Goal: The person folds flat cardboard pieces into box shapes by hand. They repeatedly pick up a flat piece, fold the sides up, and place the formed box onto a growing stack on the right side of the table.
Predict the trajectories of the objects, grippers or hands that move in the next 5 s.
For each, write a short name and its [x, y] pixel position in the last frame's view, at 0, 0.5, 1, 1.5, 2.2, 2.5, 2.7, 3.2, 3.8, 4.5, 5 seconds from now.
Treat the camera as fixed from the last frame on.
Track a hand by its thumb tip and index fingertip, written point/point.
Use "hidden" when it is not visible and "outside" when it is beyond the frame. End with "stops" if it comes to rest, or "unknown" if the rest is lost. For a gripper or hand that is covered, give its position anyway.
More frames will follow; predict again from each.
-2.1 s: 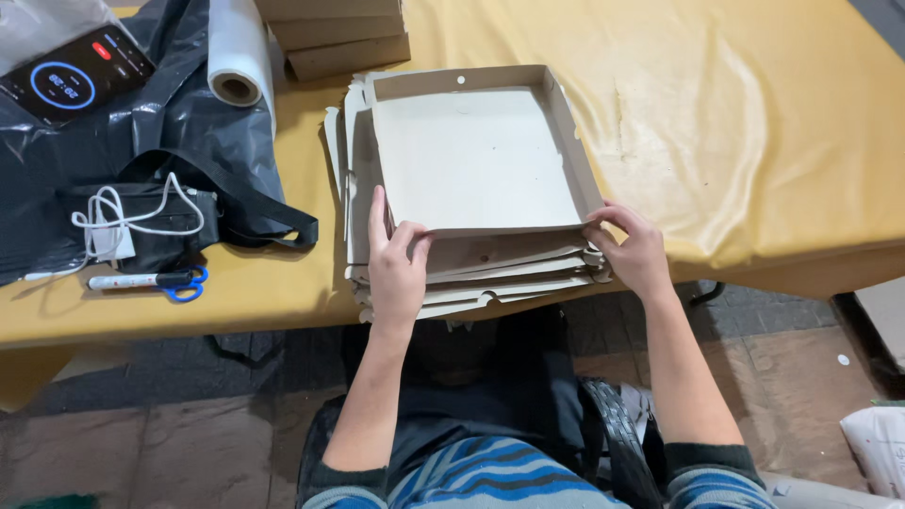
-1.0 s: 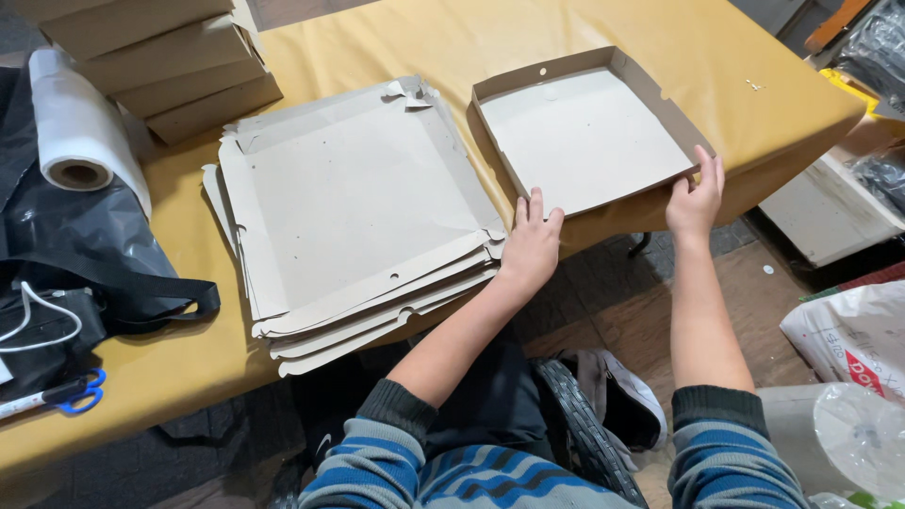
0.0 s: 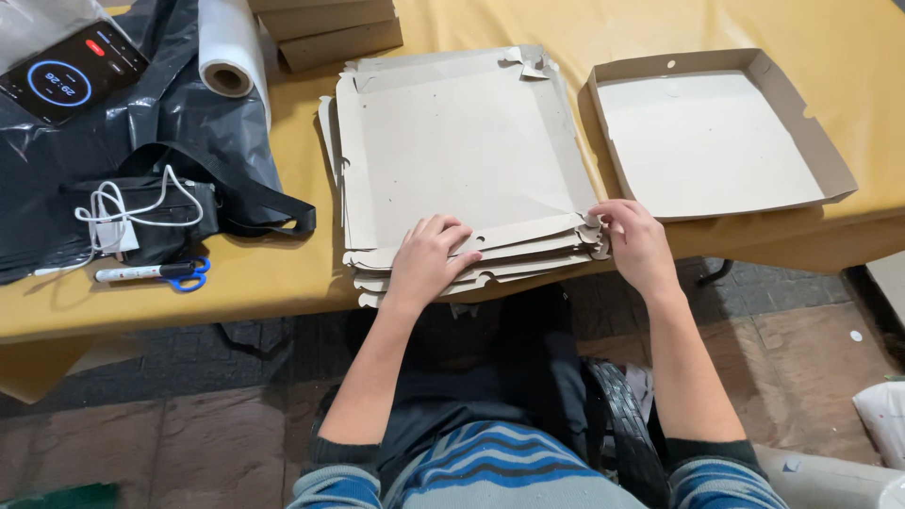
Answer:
brown cardboard box tray: [464, 156] [464, 151] [470, 151] [468, 157] [456, 159] [464, 168] [465, 166] [468, 162] [465, 161] [494, 149] [507, 150]
left hand: [480, 257]/[470, 237] [472, 232]/[461, 237] [484, 224]/[477, 225] [478, 239]/[469, 239] [388, 250]/[400, 252] [460, 284]/[464, 284] [498, 289]/[503, 288] [538, 283]/[540, 281] [523, 276]/[533, 269] [518, 267]/[556, 241] [482, 251]/[491, 227]
right hand: [616, 224]/[593, 213] [587, 210]/[590, 202] [589, 212]/[589, 205] [600, 207]/[610, 193] [579, 224]/[589, 208] [560, 235]/[573, 207] [535, 253]/[553, 216] [550, 266]/[576, 219] [544, 268]/[563, 216] [529, 259]/[579, 205] [571, 246]/[618, 203]

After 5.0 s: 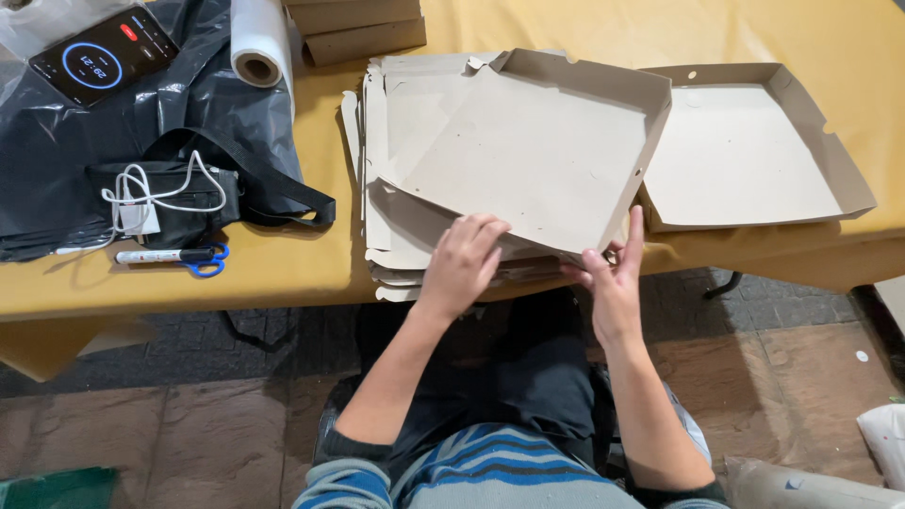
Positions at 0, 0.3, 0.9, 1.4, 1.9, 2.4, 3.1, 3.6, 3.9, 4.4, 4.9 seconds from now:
brown cardboard box tray: [530, 153] [526, 165] [509, 191] [486, 175] [484, 161] [509, 157] [525, 156] [517, 180] [511, 185] [496, 165] [498, 154]
left hand: [499, 252]/[510, 228] [426, 243]/[425, 214] [456, 308]/[453, 304] [501, 297]/[525, 297] [516, 266]/[537, 245] [521, 278]/[548, 249] [484, 264]/[493, 241] [426, 278]/[422, 231] [457, 295]/[449, 276] [499, 263]/[498, 250] [511, 254]/[512, 241]
right hand: [589, 250]/[638, 210] [647, 242]/[655, 211] [663, 205]/[669, 204] [554, 263]/[592, 209] [536, 271]/[571, 220] [528, 268]/[576, 222] [606, 246]/[635, 216] [670, 209]/[655, 197] [666, 187]/[658, 183] [562, 259]/[579, 216] [555, 269]/[553, 260]

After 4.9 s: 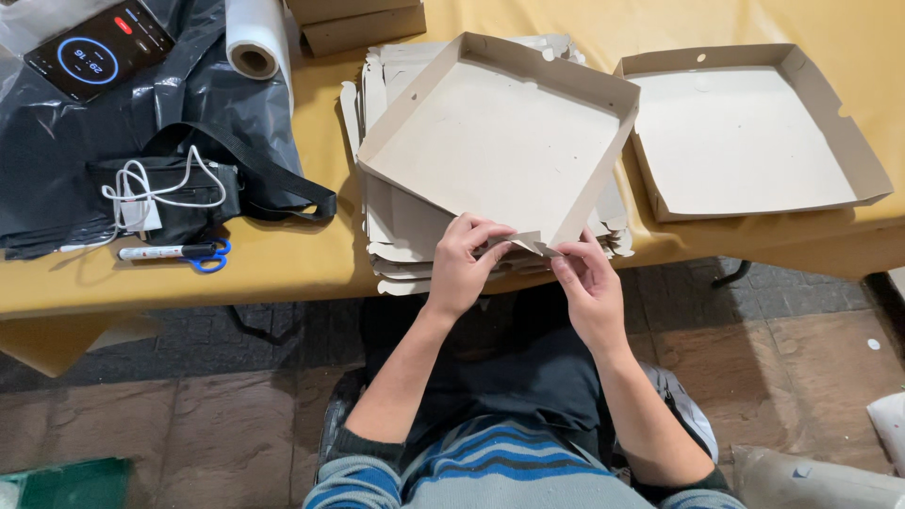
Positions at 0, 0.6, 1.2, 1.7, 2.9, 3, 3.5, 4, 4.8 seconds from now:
brown cardboard box tray: [501, 141] [478, 140] [480, 140] [488, 148] [785, 123] [797, 119] [769, 119] [773, 114] [740, 117]
left hand: [515, 244]/[515, 231] [534, 243]/[535, 236] [532, 243]/[541, 234] [418, 228]/[406, 210] [714, 230]/[688, 179] [734, 219]/[705, 171] [710, 200]/[689, 169] [707, 190]/[701, 186] [683, 206]/[676, 171]
right hand: [560, 259]/[558, 249] [565, 235]/[570, 219] [575, 230]/[593, 208] [600, 236]/[611, 211] outside outside outside outside outside/[895, 129]

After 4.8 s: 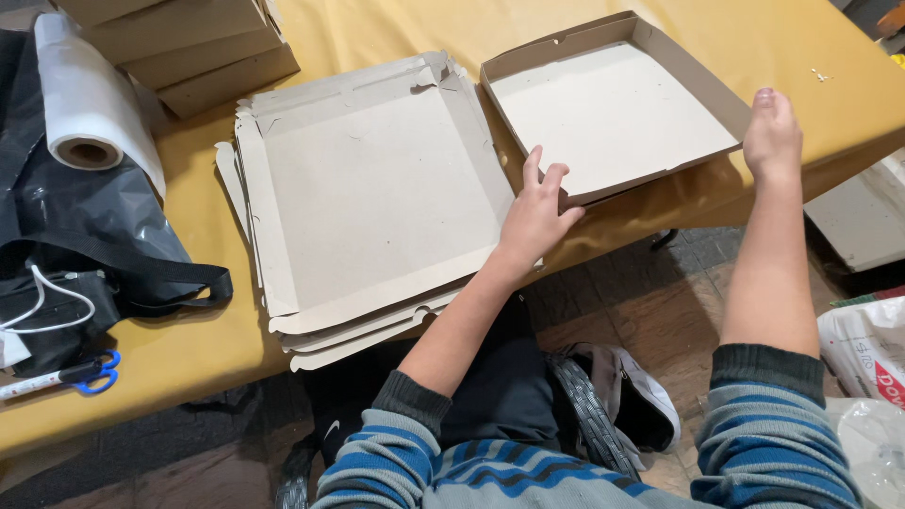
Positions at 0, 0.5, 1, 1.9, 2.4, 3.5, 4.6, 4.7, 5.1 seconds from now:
brown cardboard box tray: [373, 188] [373, 188] [373, 188] [373, 188] [373, 188] [365, 193] [376, 206] [375, 208] [387, 205]
left hand: [579, 210]/[565, 176] [571, 210]/[530, 134] [570, 210]/[539, 134] [568, 191]/[545, 138] [480, 266]/[470, 231] [410, 265]/[408, 266] [437, 272]/[437, 267] [439, 272]/[439, 267] [423, 299]/[423, 287]
right hand: [766, 90]/[755, 96] [748, 134]/[735, 116] [752, 123]/[738, 120] [746, 119]/[744, 122] [663, 169]/[671, 156] [533, 226]/[519, 226] [524, 223]/[524, 190] [521, 223]/[523, 188] [540, 218]/[533, 190]

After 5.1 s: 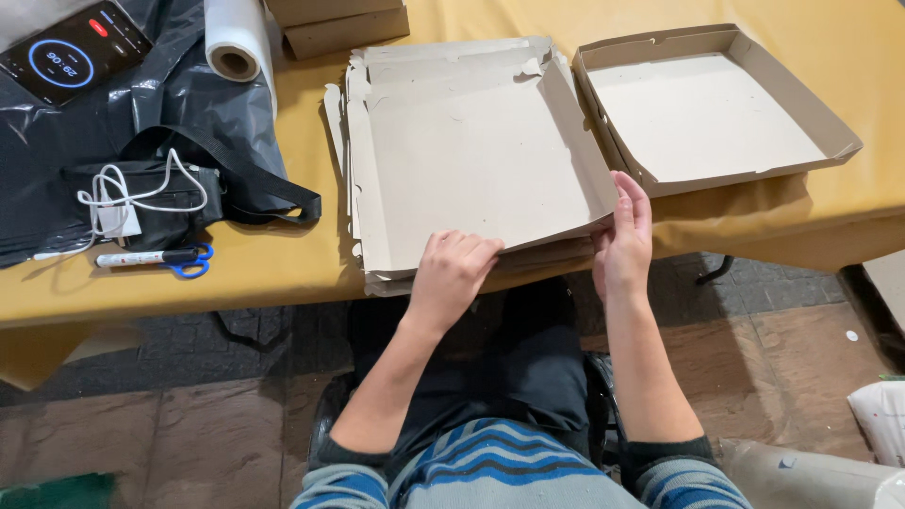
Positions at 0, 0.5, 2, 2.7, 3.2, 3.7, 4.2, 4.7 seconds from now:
brown cardboard box tray: [481, 164] [490, 171] [421, 167] [420, 157] [430, 155] [441, 160] [480, 181] [486, 196]
left hand: [496, 257]/[499, 246] [435, 292]/[434, 292] [511, 282]/[510, 268] [490, 263]/[483, 253] [485, 259]/[492, 259] [462, 263]/[468, 248] [392, 297]/[387, 300] [467, 327]/[474, 325]
right hand: [627, 201]/[625, 173] [649, 186]/[647, 198] [525, 250]/[542, 195] [499, 263]/[528, 195] [489, 257]/[538, 199] [548, 235]/[566, 196] [641, 203]/[622, 183] [621, 204]/[654, 181]

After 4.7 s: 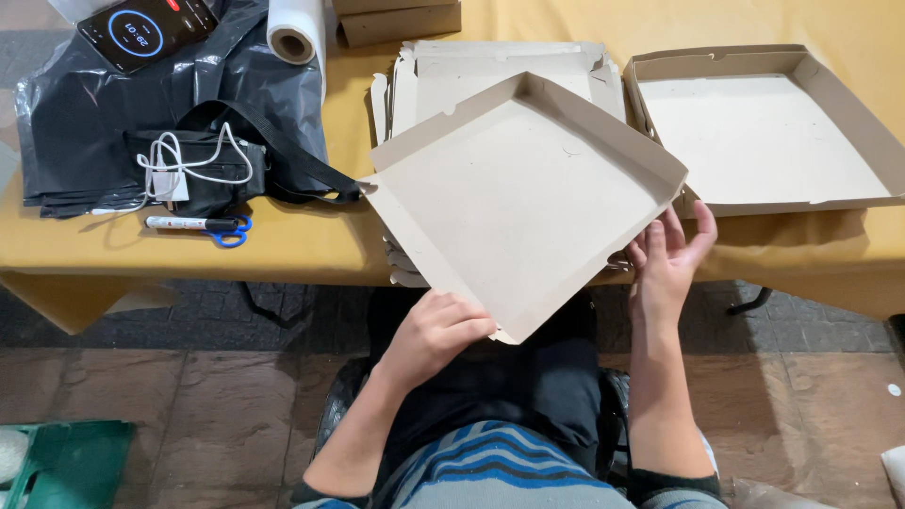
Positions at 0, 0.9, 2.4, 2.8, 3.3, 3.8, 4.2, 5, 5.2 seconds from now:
brown cardboard box tray: [520, 201] [473, 165] [501, 157] [502, 155] [497, 183] [505, 191] [493, 173] [499, 145] [507, 146]
left hand: [489, 328]/[496, 327] [539, 291]/[536, 283] [539, 274]/[528, 271] [523, 265]/[528, 255] [422, 277]/[406, 254] [430, 311]/[428, 304] [434, 290]/[439, 280] [488, 278]/[506, 238] [506, 274]/[529, 241]
right hand: [659, 222]/[697, 202] [539, 287]/[579, 214] [539, 268]/[593, 219] [564, 256]/[597, 218] [637, 243]/[629, 217] [658, 231]/[653, 211] [616, 240]/[652, 207] [500, 292]/[511, 258] [502, 283]/[529, 255]

